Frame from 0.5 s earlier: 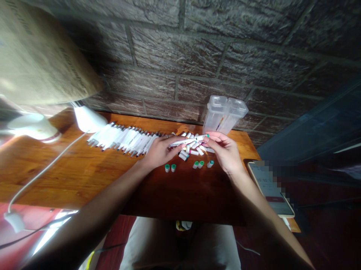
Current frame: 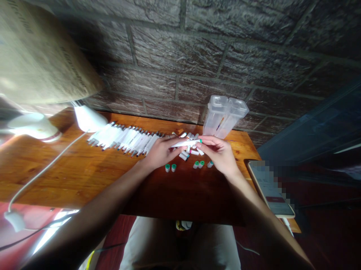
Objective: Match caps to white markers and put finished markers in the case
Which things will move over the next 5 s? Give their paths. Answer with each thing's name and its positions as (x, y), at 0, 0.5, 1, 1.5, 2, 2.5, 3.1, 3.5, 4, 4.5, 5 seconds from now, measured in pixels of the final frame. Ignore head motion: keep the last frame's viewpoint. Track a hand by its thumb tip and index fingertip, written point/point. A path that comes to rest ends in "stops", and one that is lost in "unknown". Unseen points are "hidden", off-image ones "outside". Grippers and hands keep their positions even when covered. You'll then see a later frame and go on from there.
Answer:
white cap with green top: (197, 142) (197, 144) (197, 146) (197, 145) (192, 147) (194, 145) (192, 144) (196, 142) (195, 144) stops
right hand: (197, 146)/(197, 138) (196, 149)/(196, 141) (196, 151)/(195, 143) (195, 150)/(193, 142) (195, 150)/(193, 142) (195, 150)/(193, 143) (195, 149)/(193, 143) (195, 147)/(193, 141) (194, 149)/(191, 141) stops

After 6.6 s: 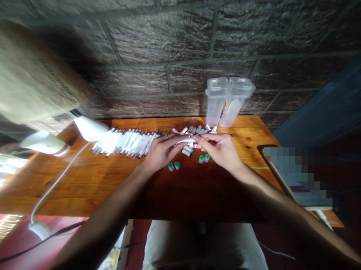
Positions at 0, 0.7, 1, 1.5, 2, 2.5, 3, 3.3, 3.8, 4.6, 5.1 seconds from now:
white marker: (183, 140) (181, 138) (184, 141) (187, 147) (188, 150) (190, 150) (181, 139) (181, 141) (183, 142) (182, 144) (180, 142)
white cap with green top: (193, 139) (193, 133) (197, 139) (203, 145) (204, 149) (204, 149) (194, 135) (194, 136) (194, 138) (193, 141) (195, 137)
left hand: (185, 147)/(191, 137) (183, 143)/(188, 133) (187, 148)/(193, 137) (191, 152)/(195, 142) (193, 158)/(198, 147) (194, 156)/(200, 145) (187, 146)/(189, 134) (187, 147)/(190, 138) (187, 148)/(189, 140) (185, 149)/(187, 139) (185, 147)/(186, 139)
right hand: (195, 139)/(196, 148) (203, 122)/(192, 131) (202, 126)/(190, 136) (208, 135)/(176, 141) (206, 143)/(170, 139) (201, 142)/(175, 138) (198, 135)/(194, 129) (198, 137)/(194, 132) (197, 142)/(191, 134) (195, 145)/(191, 139) (200, 139)/(198, 137)

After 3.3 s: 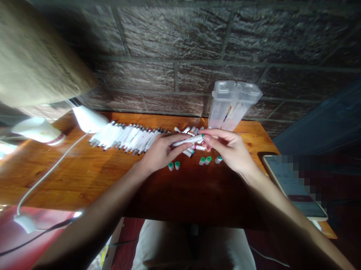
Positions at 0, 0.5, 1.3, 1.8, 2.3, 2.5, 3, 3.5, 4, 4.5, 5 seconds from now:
white marker: (185, 141) (186, 142) (185, 144) (183, 141) (185, 143) (185, 143) (186, 144) (186, 143) (176, 129) (177, 131) (182, 141)
white cap with green top: (200, 137) (199, 139) (197, 142) (200, 138) (198, 141) (196, 143) (194, 144) (196, 143) (192, 156) (191, 162) (191, 162)
white cap with teal top: (218, 160) (218, 160) (218, 160) (218, 160) (218, 160) (218, 160) (218, 160) (218, 160) (218, 160) (218, 160) (224, 135)
left hand: (191, 147)/(194, 138) (190, 148)/(193, 140) (188, 149)/(190, 140) (188, 147)/(189, 139) (188, 149)/(191, 139) (189, 149)/(191, 138) (188, 151)/(190, 140) (190, 148)/(191, 139) (179, 134)/(179, 129) (180, 136)/(180, 129) (185, 145)/(189, 139)
right hand: (203, 138)/(199, 133) (202, 143)/(197, 135) (199, 146)/(195, 139) (205, 140)/(202, 138) (200, 144)/(200, 147) (200, 144)/(195, 139) (198, 148)/(193, 141) (201, 141)/(197, 138) (196, 159)/(191, 157) (213, 154)/(208, 142) (219, 140)/(217, 136)

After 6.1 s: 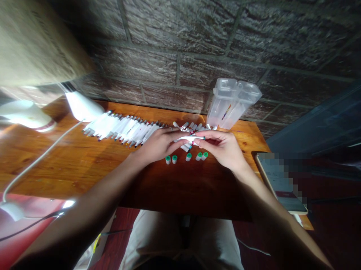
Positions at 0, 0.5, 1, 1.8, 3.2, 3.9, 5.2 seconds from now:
white marker: (185, 138) (185, 139) (176, 130) (175, 127) (180, 137) (187, 138) (183, 141)
white cap with teal top: (199, 138) (196, 137) (216, 149) (211, 157) stops
white cap with green top: (174, 159) (174, 159) (174, 159) (174, 159) (198, 136) (199, 137) (198, 141)
left hand: (187, 143)/(192, 136) (186, 144)/(191, 136) (181, 134)/(183, 128) (178, 129)/(180, 123) (185, 140)/(189, 133) (186, 144)/(193, 135) (187, 147)/(194, 141)
right hand: (195, 144)/(194, 137) (194, 140)/(193, 139) (215, 154)/(214, 151) (172, 166)/(173, 156) (195, 138)/(196, 134) (197, 141)/(194, 137) (195, 146)/(191, 138)

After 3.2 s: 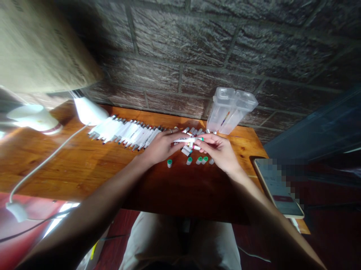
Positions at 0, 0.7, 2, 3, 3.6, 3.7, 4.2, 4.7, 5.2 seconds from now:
left hand: (186, 144)/(191, 137) (187, 147)/(194, 139) (188, 150)/(195, 144) (188, 149)/(193, 142) (187, 148)/(193, 141) (187, 148)/(193, 141) (189, 148)/(196, 140) (189, 147)/(197, 141) (189, 149)/(193, 140)
right hand: (196, 142)/(197, 138) (198, 144)/(195, 140) (196, 149)/(192, 142) (196, 149)/(193, 141) (195, 151)/(193, 141) (195, 149)/(194, 141) (196, 148)/(196, 140) stops

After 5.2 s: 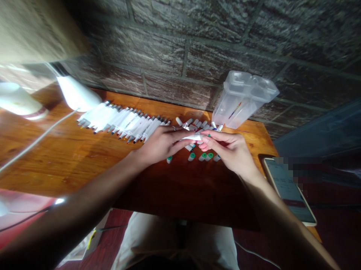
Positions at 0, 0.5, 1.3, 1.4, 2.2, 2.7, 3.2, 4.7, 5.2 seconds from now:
white marker: (190, 137) (193, 137) (204, 122) (205, 121) (199, 144) (219, 129) (284, 120) outside (232, 133)
white cap with green top: (205, 137) (207, 136) (233, 121) (235, 119) (206, 149) (240, 121) (319, 94) outside (237, 111)
clear plastic case with sticker: (252, 101) (252, 101) (252, 101) (252, 101) (252, 101) (252, 101) (252, 101) (284, 101) (178, 149)
left hand: (193, 145)/(199, 134) (194, 144)/(199, 134) (190, 130)/(187, 123) (191, 130)/(188, 124) (192, 140)/(194, 134) (194, 142)/(189, 149) (191, 135)/(181, 148) (188, 124)/(184, 136) (181, 138)/(195, 121)
right hand: (204, 141)/(200, 133) (204, 140)/(198, 133) (227, 127)/(229, 118) (231, 125)/(234, 114) (196, 148)/(195, 136) (223, 121)/(215, 130) (305, 85)/(281, 105) (306, 89)/(325, 59) (198, 129)/(196, 102)

